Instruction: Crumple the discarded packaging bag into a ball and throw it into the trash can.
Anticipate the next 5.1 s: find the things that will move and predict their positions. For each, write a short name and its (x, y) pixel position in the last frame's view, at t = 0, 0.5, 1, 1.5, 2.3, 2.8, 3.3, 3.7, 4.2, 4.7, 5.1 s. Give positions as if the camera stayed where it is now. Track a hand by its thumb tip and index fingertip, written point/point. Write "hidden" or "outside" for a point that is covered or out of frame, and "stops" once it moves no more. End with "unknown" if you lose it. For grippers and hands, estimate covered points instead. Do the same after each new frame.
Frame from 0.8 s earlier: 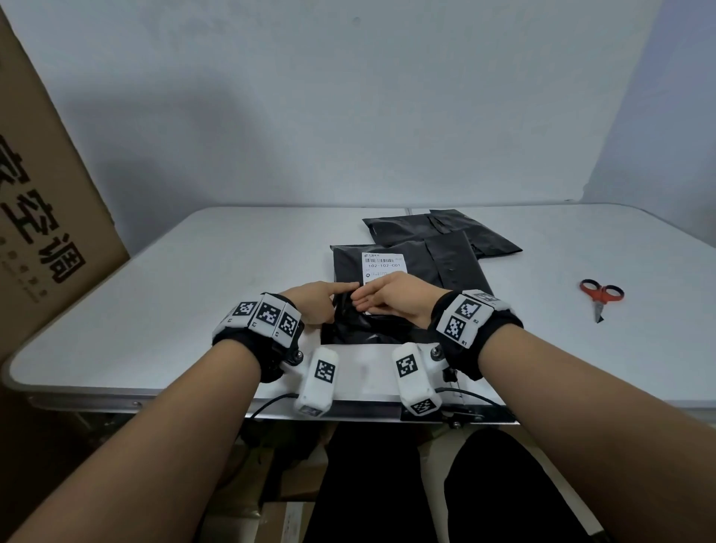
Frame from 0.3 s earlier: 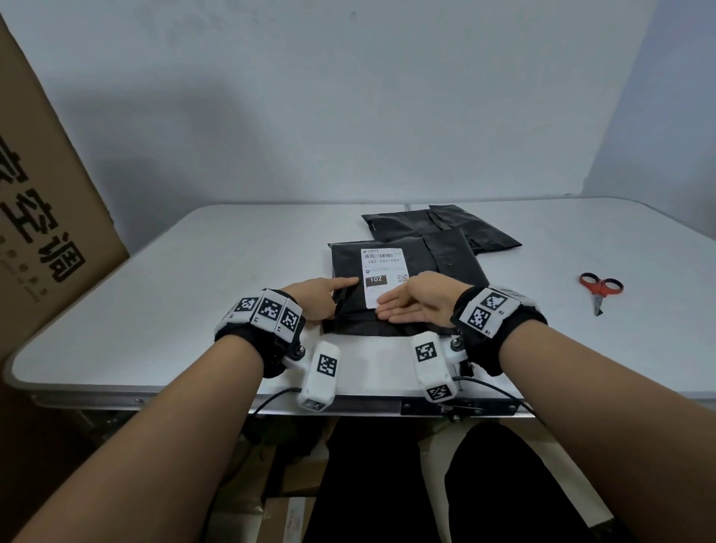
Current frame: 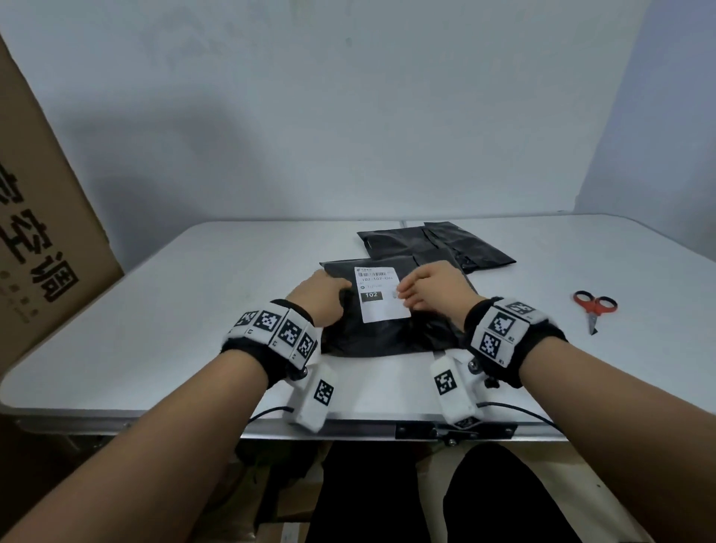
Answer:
black parcel with white shipping label: (394, 305) (393, 293) (384, 299) (391, 302) (407, 301) (351, 276) (335, 275) stops
empty black plastic packaging bag: (439, 245) (439, 245) (439, 245) (439, 245) (439, 245) (439, 245) (431, 252) (429, 249) (450, 237) (469, 224) (485, 208)
left hand: (337, 303)/(356, 284) (366, 324)/(369, 290) (365, 305)/(365, 290) (372, 301)/(367, 268) (369, 305)/(370, 277) (292, 278)/(315, 265) (333, 252)/(332, 235) (392, 243)/(398, 230) (426, 250)/(422, 223) (456, 233)/(475, 213) (469, 220)/(483, 199)
right hand: (418, 288)/(397, 292) (380, 306)/(377, 298) (375, 294)/(381, 287) (367, 299)/(376, 288) (461, 306)/(444, 288) (404, 281)/(391, 269) (464, 260)/(465, 248) (437, 271)/(454, 240) (493, 238)/(476, 235) (468, 224)/(462, 209) (477, 217)/(498, 196)

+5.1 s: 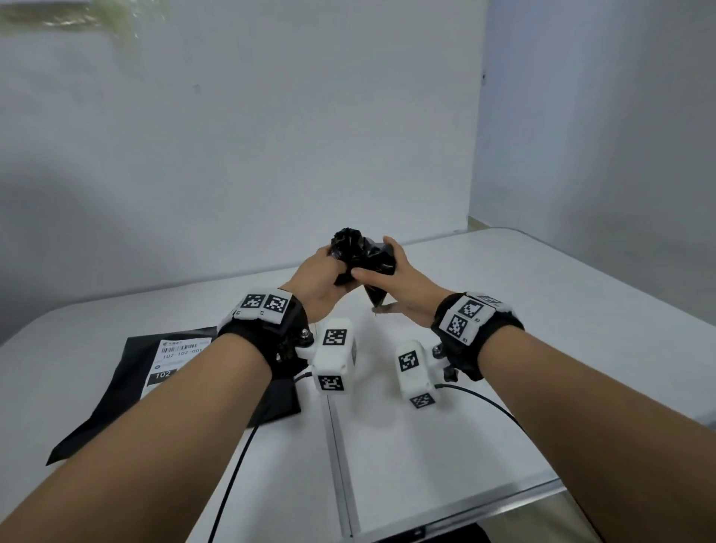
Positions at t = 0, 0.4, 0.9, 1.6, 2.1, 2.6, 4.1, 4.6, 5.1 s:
empty black plastic packaging bag: (361, 259) (355, 284) (406, 295) outside outside outside outside hidden hidden
left hand: (349, 273)/(361, 247) (342, 278)/(349, 269) (343, 301)/(354, 272) (673, 356)/(714, 344) outside outside outside outside outside
right hand: (353, 272)/(377, 241) (349, 275)/(351, 272) (430, 299)/(407, 286) outside outside outside outside outside outside

